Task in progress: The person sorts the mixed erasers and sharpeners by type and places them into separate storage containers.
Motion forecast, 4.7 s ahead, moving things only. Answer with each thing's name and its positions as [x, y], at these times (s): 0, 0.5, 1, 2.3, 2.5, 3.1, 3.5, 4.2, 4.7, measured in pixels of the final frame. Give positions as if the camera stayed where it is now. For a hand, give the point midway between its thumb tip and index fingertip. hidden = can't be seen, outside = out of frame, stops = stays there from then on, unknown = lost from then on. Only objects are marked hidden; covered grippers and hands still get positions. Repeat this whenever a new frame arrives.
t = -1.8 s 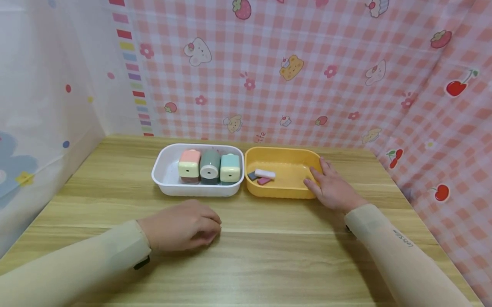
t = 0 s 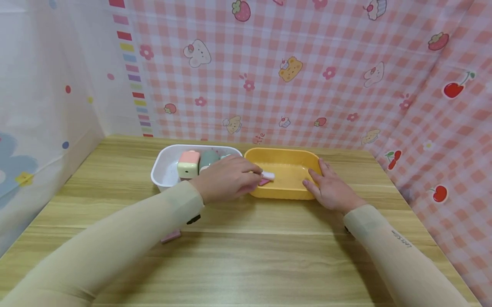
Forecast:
left hand: [256, 184] [266, 181] [269, 176] [277, 174] [277, 174] stops

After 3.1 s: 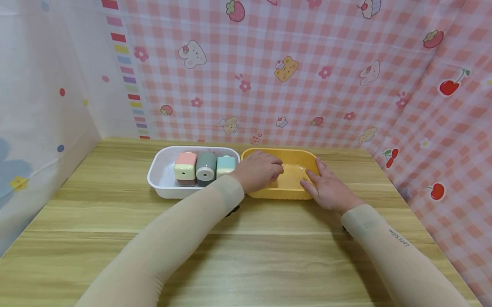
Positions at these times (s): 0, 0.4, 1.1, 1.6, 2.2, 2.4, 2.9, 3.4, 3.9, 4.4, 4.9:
left hand: [276, 175] [277, 175] [277, 177] [275, 178] [249, 182] [234, 189] [212, 202] [182, 230] [171, 238] stops

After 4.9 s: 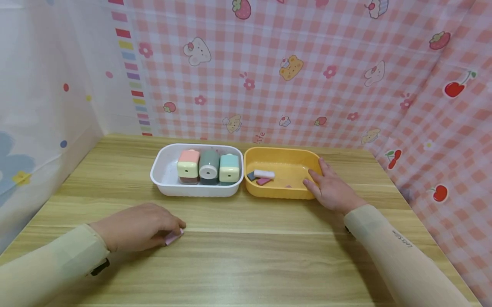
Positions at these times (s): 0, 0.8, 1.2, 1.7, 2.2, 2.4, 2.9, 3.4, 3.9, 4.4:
light purple eraser: [174, 236] [174, 237] [174, 237] [176, 235] [182, 227] [188, 221] [205, 205] [219, 191] [234, 181] [248, 175]
left hand: [174, 236] [175, 236] [176, 236] [180, 234] [186, 225] [191, 221] [208, 204] [221, 191] [234, 181] [248, 173]

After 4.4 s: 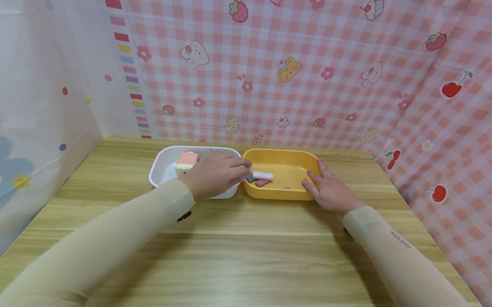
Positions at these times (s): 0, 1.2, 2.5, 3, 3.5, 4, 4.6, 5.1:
light purple eraser: [246, 177] [265, 169] hidden hidden hidden [277, 187] stops
left hand: [247, 174] [266, 166] [272, 166] [272, 166] [274, 167] [275, 170] [274, 170] [263, 171]

